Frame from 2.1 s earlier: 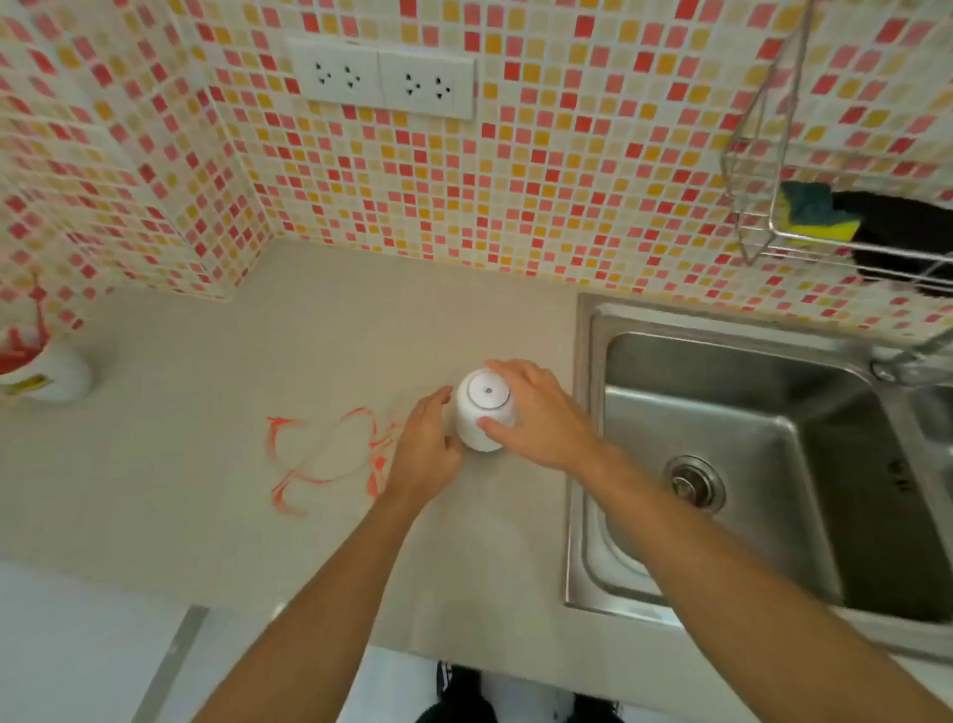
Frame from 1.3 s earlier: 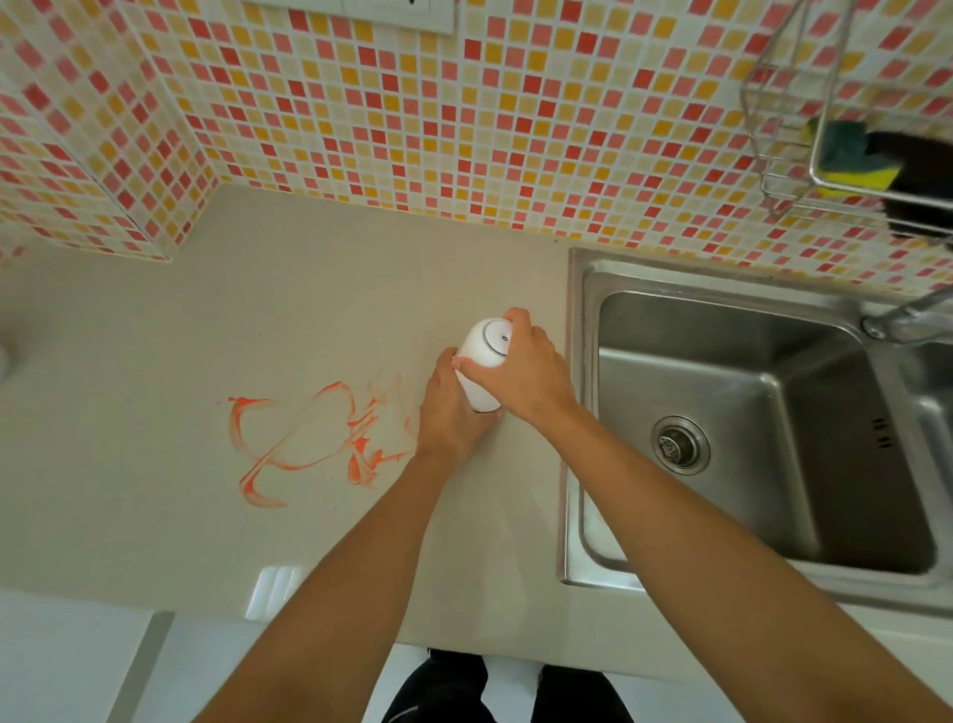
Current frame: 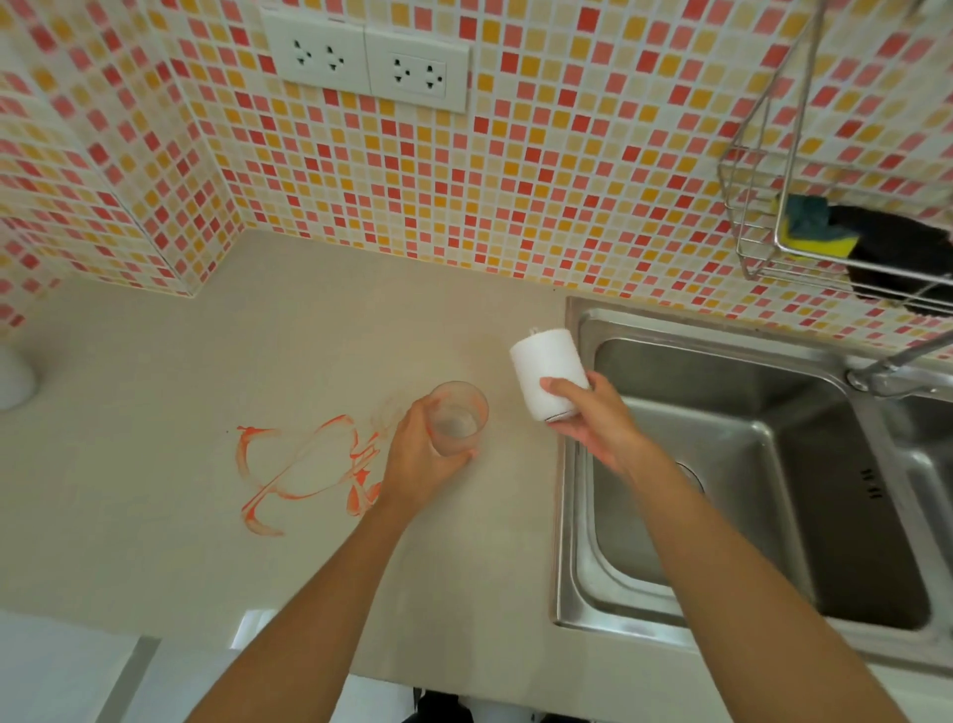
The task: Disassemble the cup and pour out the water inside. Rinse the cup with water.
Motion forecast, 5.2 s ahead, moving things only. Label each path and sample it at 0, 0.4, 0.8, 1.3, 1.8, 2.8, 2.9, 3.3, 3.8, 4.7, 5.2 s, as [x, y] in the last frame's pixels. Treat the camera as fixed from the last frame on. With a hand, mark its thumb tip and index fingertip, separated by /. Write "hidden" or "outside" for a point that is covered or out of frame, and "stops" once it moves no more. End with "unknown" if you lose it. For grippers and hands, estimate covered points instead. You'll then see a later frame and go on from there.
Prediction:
white cylindrical cup cover: [548, 374] [506, 407] [498, 416] stops
clear plastic cup: [454, 419] [428, 434] [469, 470] [673, 530] [671, 528] [682, 510] [698, 515] [824, 443] [920, 400] [904, 391] [908, 403]
chrome faucet lever: [890, 388] [890, 388] [890, 388] [890, 388] [890, 388] [890, 388] [890, 388] [890, 388] [883, 380] [862, 385] [906, 381]
left hand: [479, 451]/[440, 400] [451, 468]/[412, 408] [505, 498]/[456, 443] [683, 570]/[667, 496] [653, 560]/[669, 505] [668, 540]/[673, 484] [687, 539]/[689, 483] [838, 482]/[810, 419] [942, 447]/[925, 379] [927, 429]/[905, 376] [930, 444]/[900, 386]
right hand: [540, 383]/[561, 375] [486, 446]/[522, 397] [538, 469]/[562, 395] [778, 603]/[780, 576] [785, 606]/[782, 620] [786, 608]/[779, 595] [782, 603]/[779, 581] [897, 496]/[893, 482] [901, 400]/[891, 375] [867, 407]/[865, 384] [941, 390]/outside

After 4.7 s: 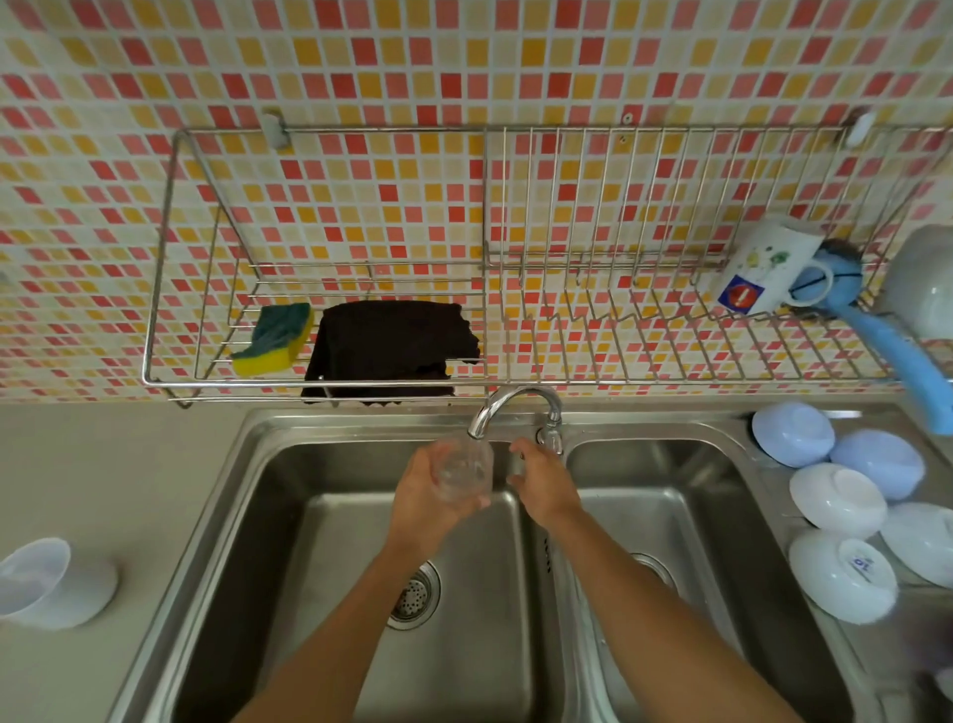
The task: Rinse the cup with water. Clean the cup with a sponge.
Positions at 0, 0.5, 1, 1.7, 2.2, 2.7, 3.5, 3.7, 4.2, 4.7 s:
clear plastic cup: [463, 470] [470, 482] [439, 494] [412, 547] [400, 572] [401, 574] [362, 603] [322, 559] [263, 502] [209, 484]
yellow and green sponge: [274, 340] [274, 340] [274, 340] [274, 340] [274, 340] [274, 340] [274, 340] [274, 340] [267, 341] [291, 312]
chrome faucet lever: [541, 444] [563, 436] [556, 436] [551, 442] stops
left hand: [491, 507]/[462, 453] [492, 524]/[463, 464] [459, 535]/[426, 478] [419, 586]/[405, 521] [394, 610]/[394, 545] [378, 606]/[395, 553] [339, 638]/[352, 564] [333, 600]/[307, 546] [274, 533]/[241, 472] [230, 520]/[191, 447]
right hand: [514, 475]/[513, 449] [566, 446]/[566, 434] [563, 443]/[558, 437] [514, 557]/[518, 528] [530, 606]/[536, 567] [535, 607]/[538, 567] [536, 599]/[536, 553] [478, 556]/[478, 519] [241, 327]/[250, 305] [233, 328]/[287, 281]

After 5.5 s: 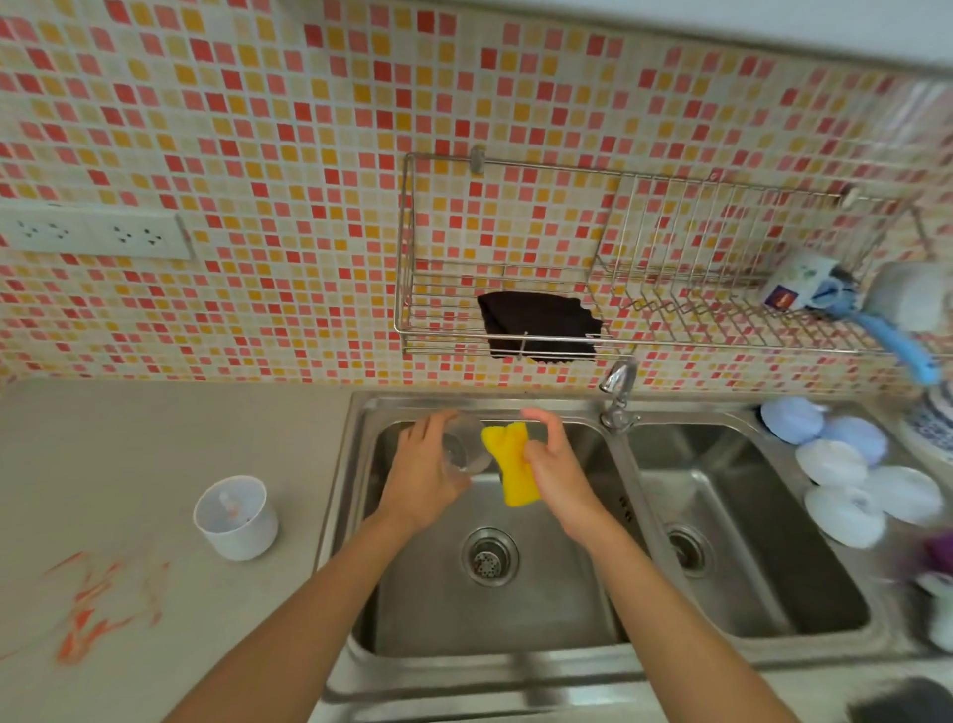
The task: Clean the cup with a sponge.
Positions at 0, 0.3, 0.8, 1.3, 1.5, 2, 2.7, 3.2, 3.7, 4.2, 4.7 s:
clear plastic cup: [466, 446] [488, 450] [516, 446] [519, 459] [517, 458] [521, 438] [516, 444] [500, 438] [508, 438] [508, 443] [497, 433]
yellow and green sponge: [512, 461] [530, 465] [520, 468] [529, 466] [521, 462] [520, 464] [512, 446] [502, 450] [492, 464] [500, 468] [490, 458]
left hand: [473, 479]/[458, 415] [496, 484]/[486, 417] [515, 477]/[513, 419] [520, 492]/[517, 434] [526, 488]/[518, 434] [534, 473]/[510, 411] [520, 471]/[514, 415] [502, 466]/[498, 406] [503, 467]/[507, 409] [508, 469]/[504, 414] [505, 464]/[484, 405]
right hand: [531, 449]/[518, 419] [547, 451]/[531, 431] [539, 470]/[522, 460] [540, 475]/[544, 466] [543, 467]/[535, 457] [539, 482]/[538, 464] [546, 452]/[526, 442] [542, 461]/[518, 444] [523, 465]/[501, 450] [524, 481]/[509, 464] [519, 455]/[503, 442]

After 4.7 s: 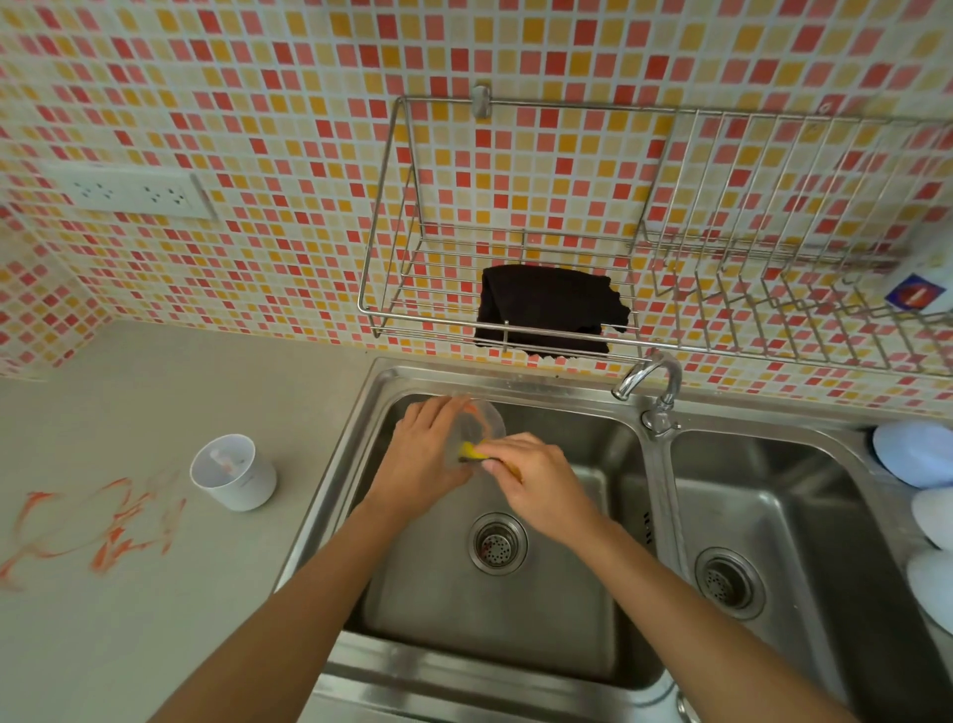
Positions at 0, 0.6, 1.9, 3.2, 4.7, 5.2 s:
clear plastic cup: [475, 431] [474, 446] [482, 450] [470, 438] stops
left hand: [479, 466]/[465, 397] [475, 478]/[485, 414] [489, 484]/[489, 419] [487, 480]/[474, 410] [486, 476]/[488, 401] [476, 481]/[479, 412]
right hand: [490, 461]/[474, 444] [519, 473]/[488, 460] [485, 471]/[472, 472] [495, 470]/[480, 465] [505, 470]/[490, 470] [494, 471]/[464, 467]

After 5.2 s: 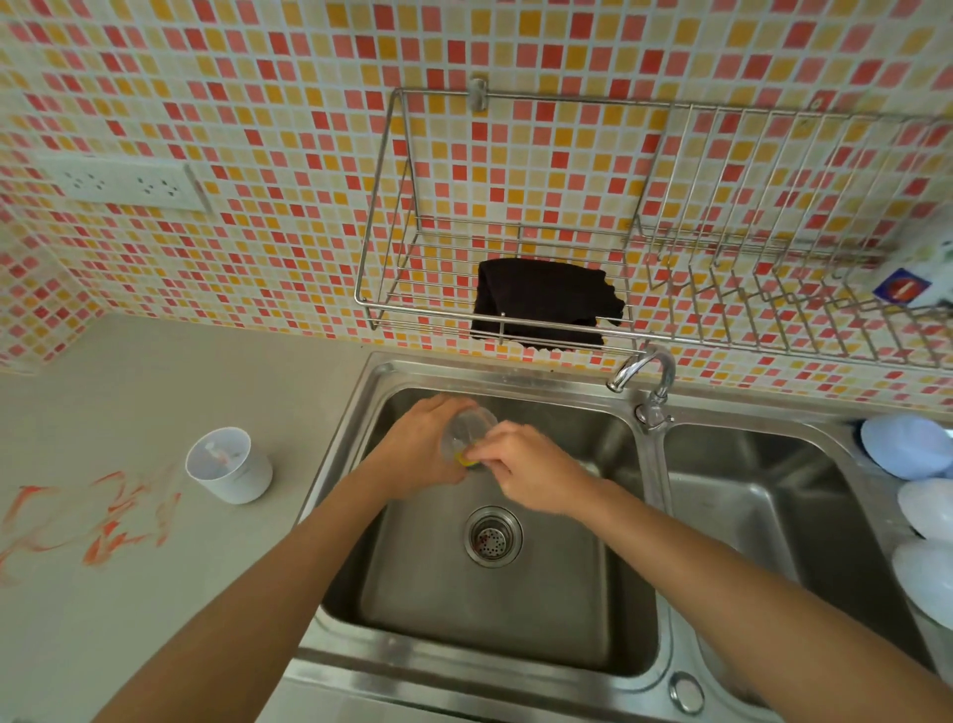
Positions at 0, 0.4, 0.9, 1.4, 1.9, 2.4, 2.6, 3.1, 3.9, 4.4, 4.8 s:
clear plastic cup: [469, 435] [475, 437] [476, 440] [470, 419] [478, 434] [473, 432] [472, 440] [452, 455] [452, 442] [428, 433] [429, 420]
yellow and green sponge: [469, 458] [477, 452] [489, 442] [485, 428] [486, 425] [481, 426] [472, 456] [465, 461] [456, 456] [475, 355] [437, 245]
left hand: [472, 472]/[476, 404] [474, 471]/[485, 404] [476, 476]/[496, 411] [488, 464]/[470, 389] [475, 465]/[490, 399] [472, 468]/[490, 398] [467, 477]/[484, 407] [446, 496]/[469, 422] [442, 476]/[464, 411] [431, 474]/[437, 402] [431, 462]/[434, 386]
right hand: [490, 462]/[461, 458] [494, 464]/[465, 457] [521, 474]/[491, 459] [496, 449]/[482, 447] [513, 443]/[493, 435] [523, 448]/[493, 440] [494, 474]/[464, 465] [490, 518]/[459, 488] [469, 477]/[444, 459] [477, 350]/[470, 336] [443, 252]/[424, 258]

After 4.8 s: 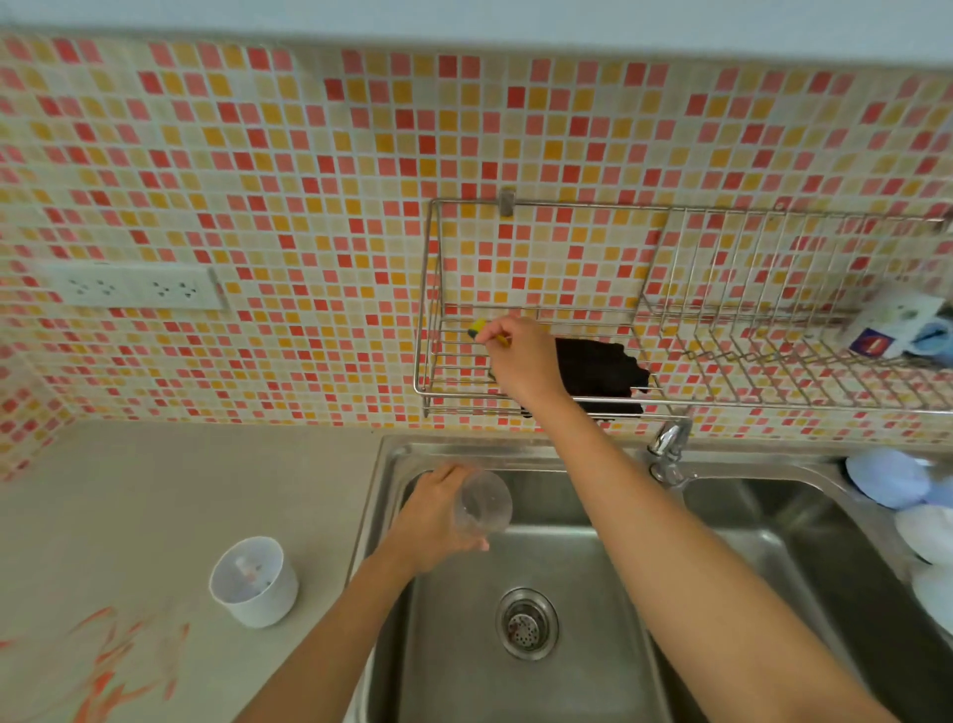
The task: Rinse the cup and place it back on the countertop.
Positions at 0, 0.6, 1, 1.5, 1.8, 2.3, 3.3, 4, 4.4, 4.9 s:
clear plastic cup: [482, 504] [496, 493] [621, 502] [653, 493] [654, 499] [645, 496] [632, 516] [631, 537] [605, 572] [575, 619]
yellow and green sponge: [485, 332] [480, 366] stops
left hand: [492, 549]/[481, 467] [510, 532]/[489, 458] [649, 538]/[604, 474] [682, 522]/[639, 466] [682, 526]/[644, 476] [678, 524]/[635, 478] [663, 546]/[618, 492] [663, 568]/[616, 511] [630, 616]/[590, 544] [580, 651]/[569, 588]
right hand: [493, 339]/[476, 345] [540, 372]/[536, 350] [677, 488]/[680, 469] [656, 509]/[638, 488] [658, 509]/[640, 481] [659, 506]/[643, 481] [697, 490]/[694, 475] [694, 621]/[706, 574] [735, 681]/[706, 620] [715, 682]/[706, 618]

